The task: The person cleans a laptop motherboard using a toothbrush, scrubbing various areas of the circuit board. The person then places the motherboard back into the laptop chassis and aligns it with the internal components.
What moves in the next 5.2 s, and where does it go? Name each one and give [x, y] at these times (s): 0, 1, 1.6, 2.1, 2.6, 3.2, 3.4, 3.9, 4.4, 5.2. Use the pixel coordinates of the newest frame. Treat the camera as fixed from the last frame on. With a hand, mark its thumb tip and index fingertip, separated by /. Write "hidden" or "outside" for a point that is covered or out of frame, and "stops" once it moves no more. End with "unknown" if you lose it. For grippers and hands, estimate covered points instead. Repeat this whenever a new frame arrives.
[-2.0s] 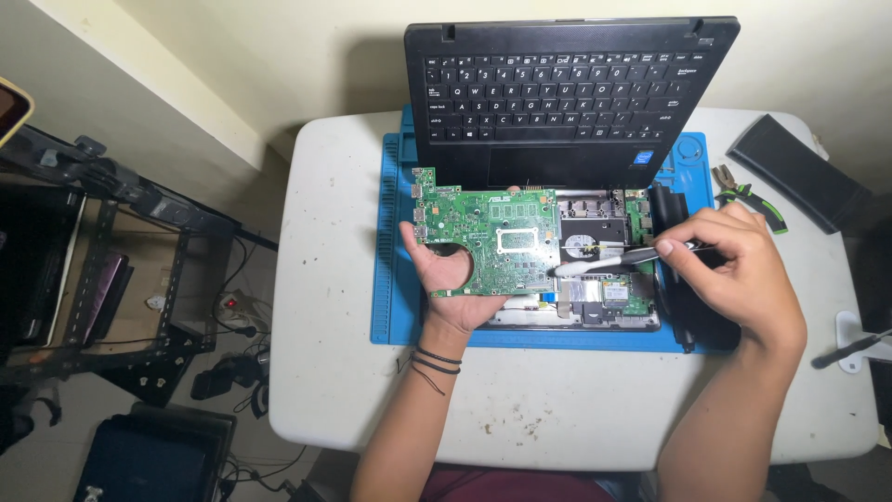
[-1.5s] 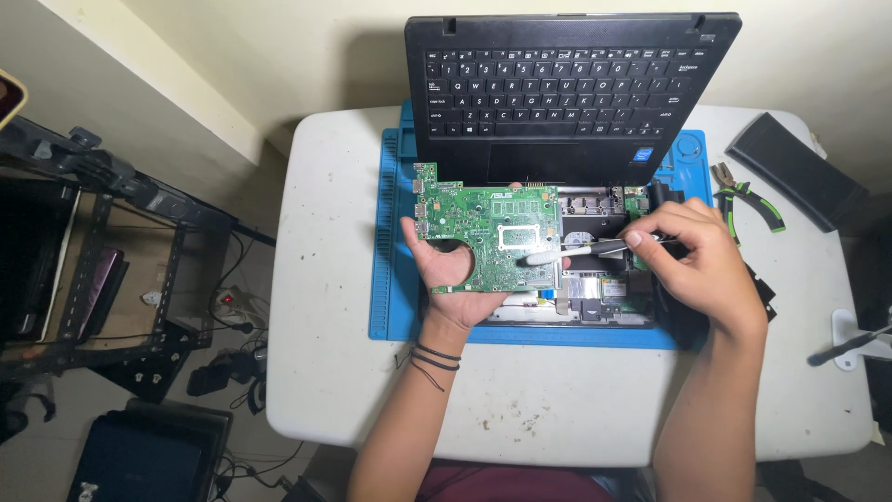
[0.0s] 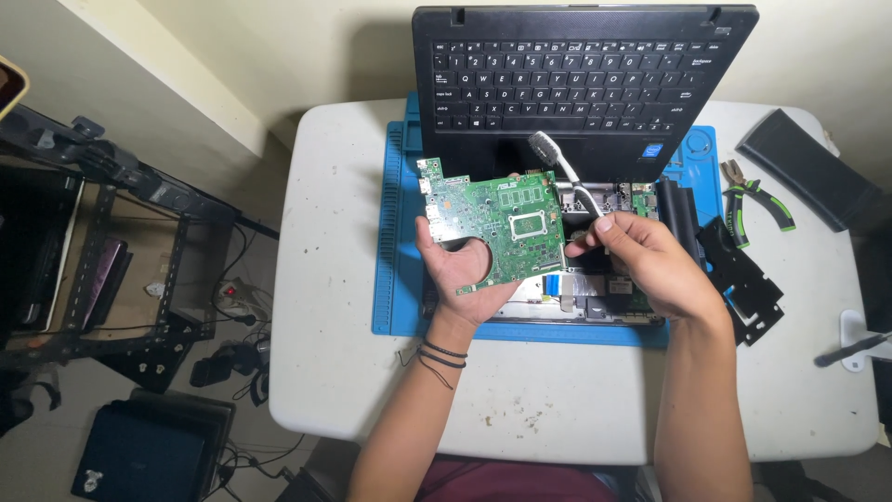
white and black toothbrush: [587, 199] [638, 245] [618, 239] [612, 249] [610, 243] [593, 253] [593, 248] [596, 248] [575, 234] [526, 298]
left hand: [417, 216]/[509, 181] [400, 211]/[500, 174] [399, 211]/[504, 175] [398, 209]/[503, 174] [404, 208]/[500, 173] [402, 211]/[506, 177] [402, 208]/[503, 175] [402, 208]/[503, 174] [408, 210]/[512, 176] [414, 205]/[524, 196]
right hand: [593, 214]/[580, 246] [669, 232]/[678, 262] [652, 224]/[649, 237] [649, 229]/[648, 242] [647, 223]/[646, 232] [622, 236]/[620, 246] [623, 229]/[623, 242] [628, 230]/[627, 241] [598, 230]/[600, 230] [539, 272]/[554, 262]

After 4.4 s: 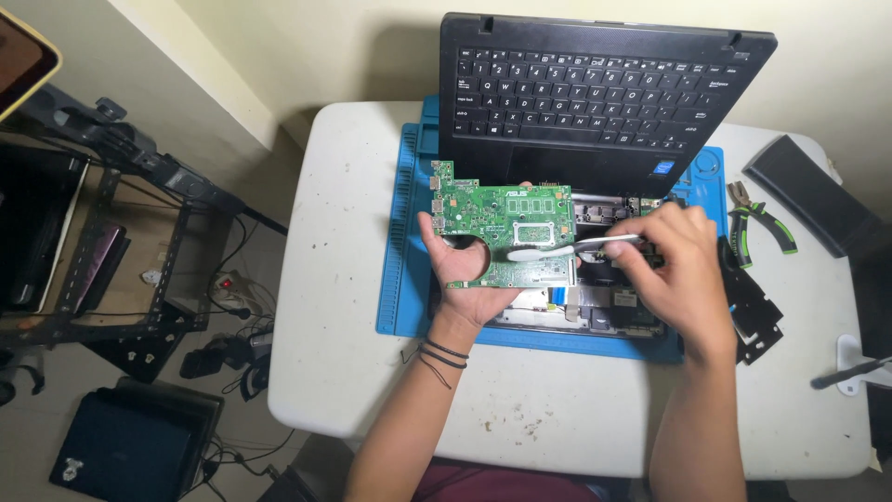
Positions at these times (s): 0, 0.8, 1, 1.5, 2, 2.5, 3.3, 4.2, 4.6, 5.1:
white and black toothbrush: [587, 245] [534, 306] [538, 305] [544, 285] [558, 274] [611, 270] [614, 264] [607, 265] [600, 253] [615, 253]
left hand: [423, 212]/[528, 184] [428, 208]/[535, 205] [430, 209]/[542, 204] [506, 272]/[455, 184] [423, 197]/[507, 199] [414, 213]/[542, 189] [415, 211]/[535, 186] stops
right hand: [610, 243]/[612, 242] [548, 281]/[564, 272] [558, 275]/[569, 269] [562, 278]/[579, 262] [573, 273]/[590, 257] [634, 255]/[642, 261] [642, 247]/[653, 254] [633, 248]/[647, 257] [629, 241]/[643, 253] [640, 243]/[652, 256]

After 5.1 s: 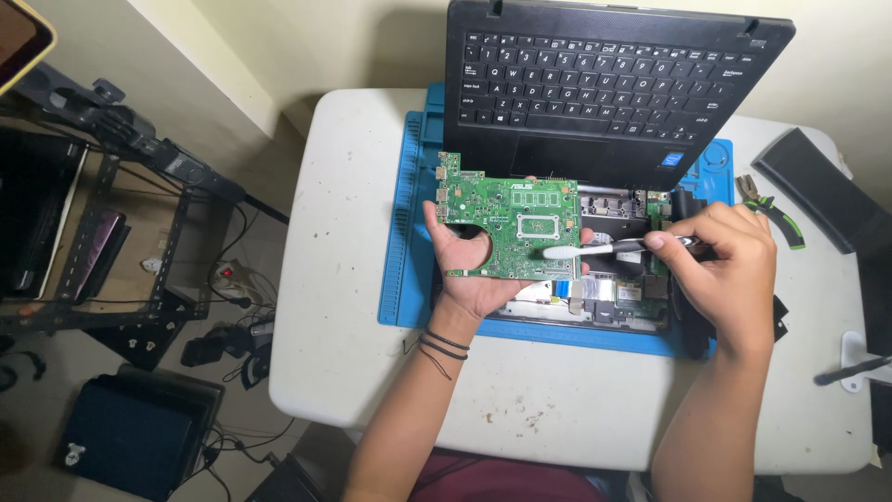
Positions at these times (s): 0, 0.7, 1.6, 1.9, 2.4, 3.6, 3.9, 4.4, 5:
white and black toothbrush: [622, 245] [597, 261] [626, 243] [629, 256] [631, 255] [589, 249] [598, 238] [644, 248] [616, 260]
left hand: [424, 202]/[542, 178] [427, 201]/[539, 177] [428, 201]/[558, 185] [426, 197]/[561, 185] [425, 200]/[554, 182] [437, 200]/[554, 182] [437, 198]/[551, 189] [426, 202]/[544, 181] [426, 199]/[552, 181]
right hand: [648, 236]/[660, 249] [620, 247]/[634, 253] [657, 229]/[670, 248] [656, 236]/[673, 255] [658, 235]/[676, 251] [613, 235]/[632, 247] [624, 226]/[641, 241] [672, 233]/[687, 252] [637, 246]/[654, 259]

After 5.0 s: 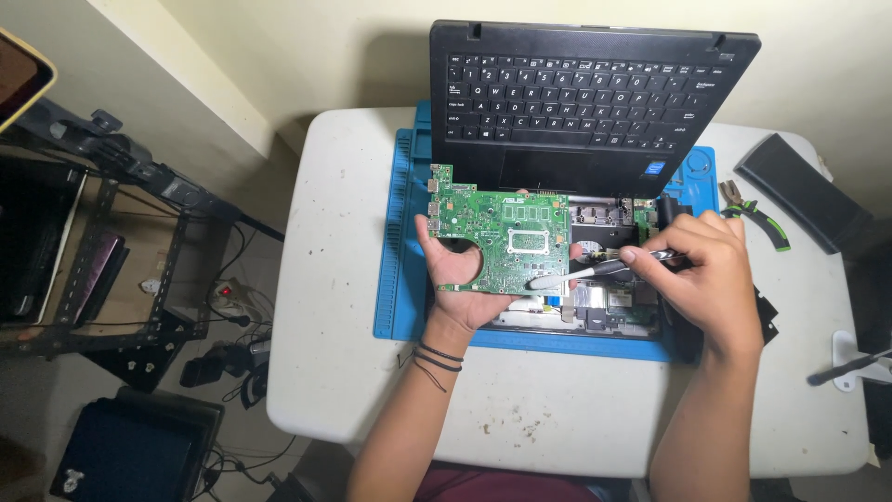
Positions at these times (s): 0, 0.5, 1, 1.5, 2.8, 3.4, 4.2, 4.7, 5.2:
green laptop motherboard: [502, 240] [502, 238] [504, 239] [506, 239] [506, 240] [507, 230] [513, 225] stops
white and black toothbrush: [605, 268] [620, 262] [633, 257] [614, 258] [646, 213] [578, 224] [638, 198] [618, 210] [618, 214]
left hand: [416, 214]/[538, 193] [418, 212]/[541, 191] [418, 215]/[542, 193] [422, 214]/[541, 192] [425, 216]/[530, 193] [428, 226]/[500, 181] [496, 227]/[499, 181] [492, 229]/[511, 217] [504, 231]/[514, 237]
right hand: [624, 254]/[642, 266] [643, 245]/[659, 262] [658, 243]/[674, 260] [638, 243]/[651, 257] [665, 206]/[671, 234] [577, 250]/[585, 243] [665, 207]/[670, 248] [647, 217]/[643, 263] [647, 232]/[622, 258]

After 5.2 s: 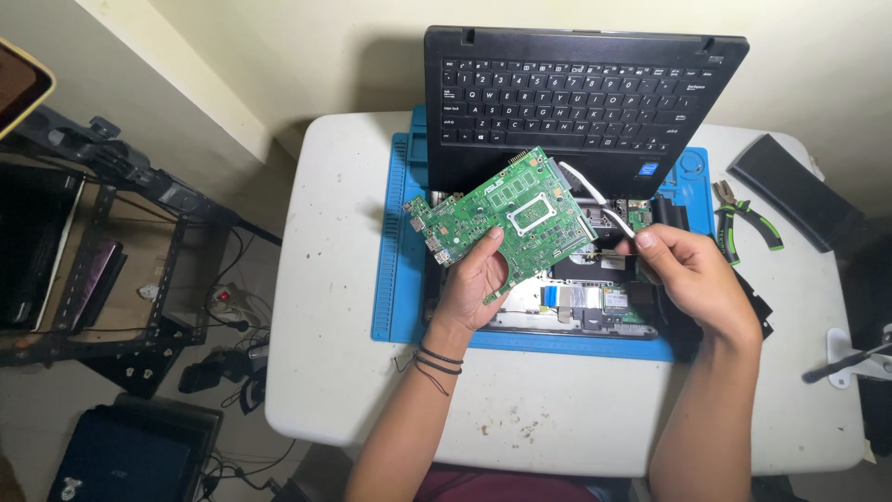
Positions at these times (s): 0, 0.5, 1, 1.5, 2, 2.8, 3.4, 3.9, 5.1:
green laptop motherboard: [505, 223] [501, 222] [524, 242] [538, 256] [578, 237] [596, 232] [603, 228] [619, 217] [622, 216]
white and black toothbrush: [613, 215] [600, 222] [625, 240] hidden hidden hidden hidden hidden hidden
left hand: [501, 233]/[510, 239] [496, 232]/[492, 253] [511, 249]/[518, 258] [518, 259]/[499, 273] [499, 242]/[539, 246] [499, 289]/[494, 245] [484, 280]/[507, 238] [515, 268]/[547, 256] [546, 283]/[551, 250]
right hand: [642, 233]/[618, 259] [619, 253]/[597, 258] [641, 250]/[637, 253] [629, 228]/[620, 220] [633, 221]/[627, 217] [649, 215]/[642, 215] [657, 211]/[649, 214] [672, 208]/[660, 209] [674, 208]/[669, 211]

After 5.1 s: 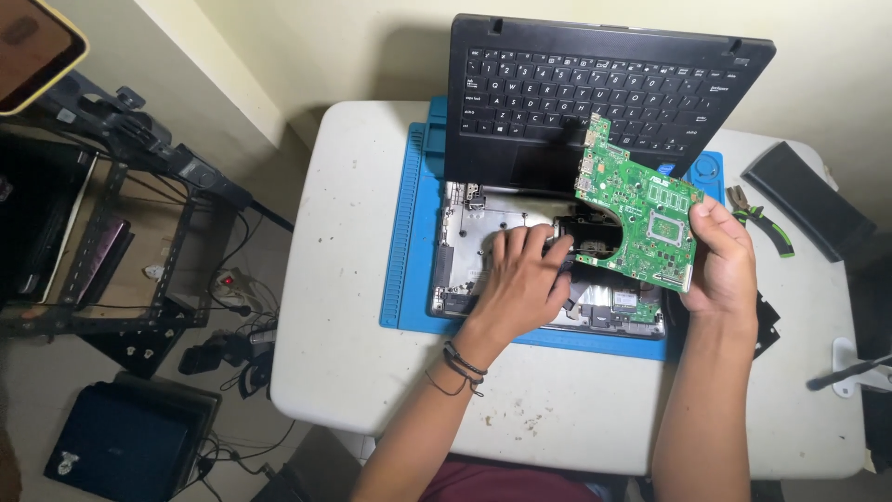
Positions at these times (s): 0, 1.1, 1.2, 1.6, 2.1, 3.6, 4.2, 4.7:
green laptop motherboard: [640, 213] [634, 216] [633, 216] [624, 218] [557, 233] [514, 223] [519, 231] [525, 237]
left hand: [560, 276]/[566, 243] [570, 264]/[582, 258] [580, 263]/[580, 267] [575, 282]/[578, 295] [557, 289]/[567, 256] [472, 224]/[463, 237] [480, 228]/[468, 237] [479, 232]/[469, 220]
right hand: [693, 207]/[687, 210] [689, 208]/[679, 206] [687, 209]/[685, 212] [683, 209]/[685, 220] [610, 214]/[604, 220] [585, 297]/[598, 255] [594, 237]/[606, 224] [589, 244]/[581, 223]

